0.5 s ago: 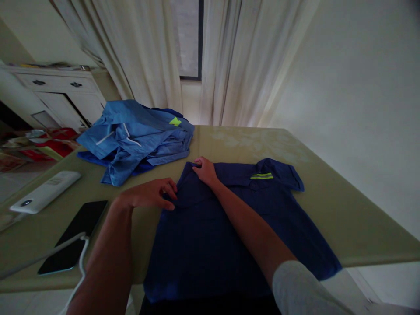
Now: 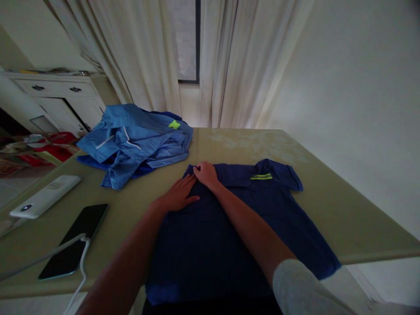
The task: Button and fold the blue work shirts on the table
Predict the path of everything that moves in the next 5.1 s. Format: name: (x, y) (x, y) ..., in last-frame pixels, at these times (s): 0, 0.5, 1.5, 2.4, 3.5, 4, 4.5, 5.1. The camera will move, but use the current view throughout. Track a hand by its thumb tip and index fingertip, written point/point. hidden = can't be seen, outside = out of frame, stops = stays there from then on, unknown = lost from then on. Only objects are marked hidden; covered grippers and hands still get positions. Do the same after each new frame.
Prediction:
navy blue work shirt: (230, 227) (227, 228) (235, 228) stops
left hand: (199, 198)/(198, 179) (206, 199)/(203, 178) (260, 173)/(252, 169) (255, 174)/(259, 168) (267, 179)/(267, 172) (256, 164)/(255, 165) (256, 170)/(256, 163) (255, 171)/(260, 164)
right hand: (195, 167)/(195, 170) (222, 140)/(221, 134) (294, 166)/(293, 168) (291, 166)/(296, 157) (294, 171)/(300, 165) (276, 190)/(267, 187) (271, 176)/(272, 173) (276, 182)/(268, 171)

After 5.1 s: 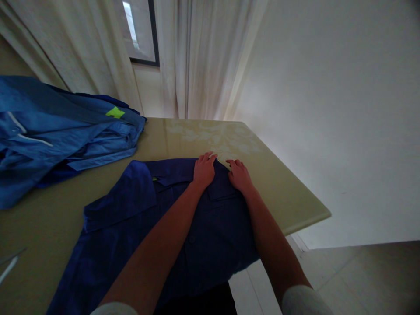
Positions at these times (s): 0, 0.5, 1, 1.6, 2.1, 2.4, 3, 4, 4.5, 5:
navy blue work shirt: (192, 226) (192, 227) (177, 223) (177, 222) (176, 218) (176, 218) (178, 218) (179, 218) (177, 214) (179, 241)
left hand: (212, 164)/(217, 156) (214, 166)/(216, 156) (152, 198)/(148, 176) (116, 219)/(114, 198) (80, 215)/(99, 196) (66, 217)/(92, 191) (124, 170)/(124, 174) (139, 190)/(141, 175) outside outside
right hand: (231, 172)/(225, 162) (216, 168)/(214, 160) (210, 171)/(209, 160) (208, 172)/(209, 161) (209, 171)/(209, 161) (209, 171)/(210, 161) (208, 166)/(214, 156) (218, 166)/(217, 157) (266, 257)/(268, 247) (269, 289)/(264, 278)

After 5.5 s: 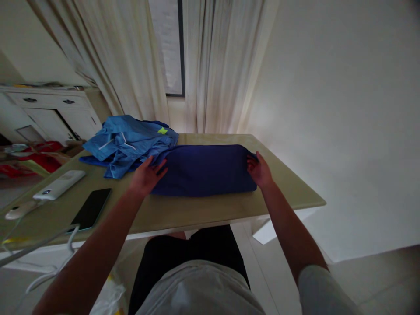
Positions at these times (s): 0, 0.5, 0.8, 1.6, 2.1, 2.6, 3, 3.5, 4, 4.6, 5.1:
navy blue work shirt: (203, 171) (201, 179) (200, 201) (200, 199) (198, 200) (242, 185) (249, 181) (254, 158) (253, 148) stops
light blue work shirt with thin yellow stripe: (130, 142) (130, 142) (130, 142) (130, 142) (130, 142) (130, 142) (130, 142) (130, 142) (130, 142) (139, 139) (201, 189)
left hand: (152, 159)/(155, 161) (157, 190)/(150, 189) (147, 202)/(143, 203) (163, 178)/(161, 170) (158, 212)/(163, 197) (158, 215)/(162, 201) (158, 215)/(162, 201) (158, 217)/(161, 201) (161, 201)/(161, 199) (146, 146)/(147, 145) (193, 206)/(196, 192)
right hand: (256, 153)/(251, 159) (249, 185)/(252, 182) (257, 203)/(260, 202) (235, 175)/(236, 170) (227, 213)/(215, 205) (231, 199)/(232, 186) (225, 199)/(227, 187) (242, 169)/(243, 166) (237, 162)/(237, 157) (222, 169)/(220, 167) (225, 166)/(222, 167)

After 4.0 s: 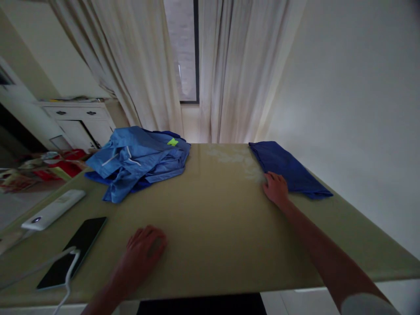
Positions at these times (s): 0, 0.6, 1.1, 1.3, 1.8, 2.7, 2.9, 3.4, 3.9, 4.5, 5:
light blue work shirt with thin yellow stripe: (136, 159) (143, 155) (216, 225) (211, 229) (214, 264) (218, 253) (225, 276) outside (212, 211) (211, 204) (215, 235)
left hand: (163, 239)/(164, 234) (150, 163)/(152, 161) (204, 253)/(209, 231) (183, 239)/(192, 232) outside/(189, 292) (179, 207)/(180, 204) (163, 198)/(162, 189) unknown
right hand: (262, 183)/(261, 175) (243, 193)/(239, 189) (248, 190)/(243, 189) (242, 207)/(240, 199) (314, 290)/(310, 288) (240, 196)/(237, 178) (280, 212)/(270, 189) outside (250, 168)/(254, 160) (286, 270)/(280, 244) (307, 314)/(301, 282)

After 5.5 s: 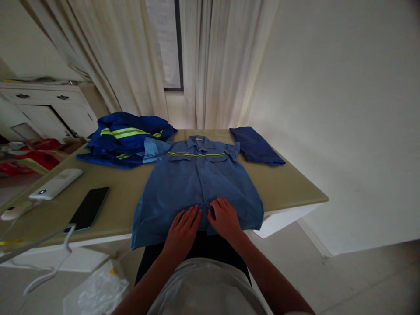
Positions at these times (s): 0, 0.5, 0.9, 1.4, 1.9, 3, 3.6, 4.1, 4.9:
left hand: (191, 225)/(202, 211) (189, 217)/(192, 207) (151, 212)/(142, 202) (148, 219)/(145, 219) (148, 232)/(140, 231) (151, 220)/(148, 228) (200, 158)/(197, 154) (196, 154)/(195, 152) (200, 153)/(201, 153)
right hand: (209, 209)/(209, 208) (211, 207)/(211, 205) (215, 206)/(216, 193) (215, 206)/(216, 193) (215, 206)/(217, 193) (211, 187)/(214, 185) (210, 158)/(211, 155) (215, 160)/(216, 161) (228, 157)/(230, 155)

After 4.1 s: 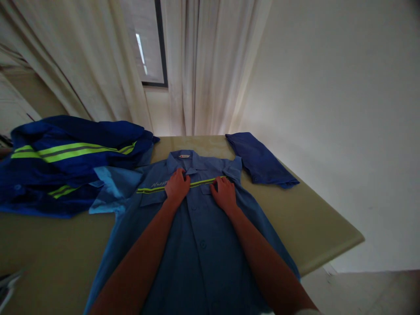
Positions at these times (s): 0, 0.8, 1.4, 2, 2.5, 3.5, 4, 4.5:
left hand: (185, 177)/(184, 174) (192, 177)/(192, 174) (192, 178)/(194, 174) (193, 179)/(195, 176) (191, 176)/(193, 173) (99, 193)/(95, 184) (90, 197)/(88, 181) (144, 197)/(138, 185)
right hand: (212, 185)/(213, 185) (229, 180)/(231, 175) (251, 172)/(256, 172) (251, 173)/(248, 171) (252, 176)/(252, 172) (212, 185)/(212, 178) (212, 185)/(212, 177) (206, 171)/(207, 170)

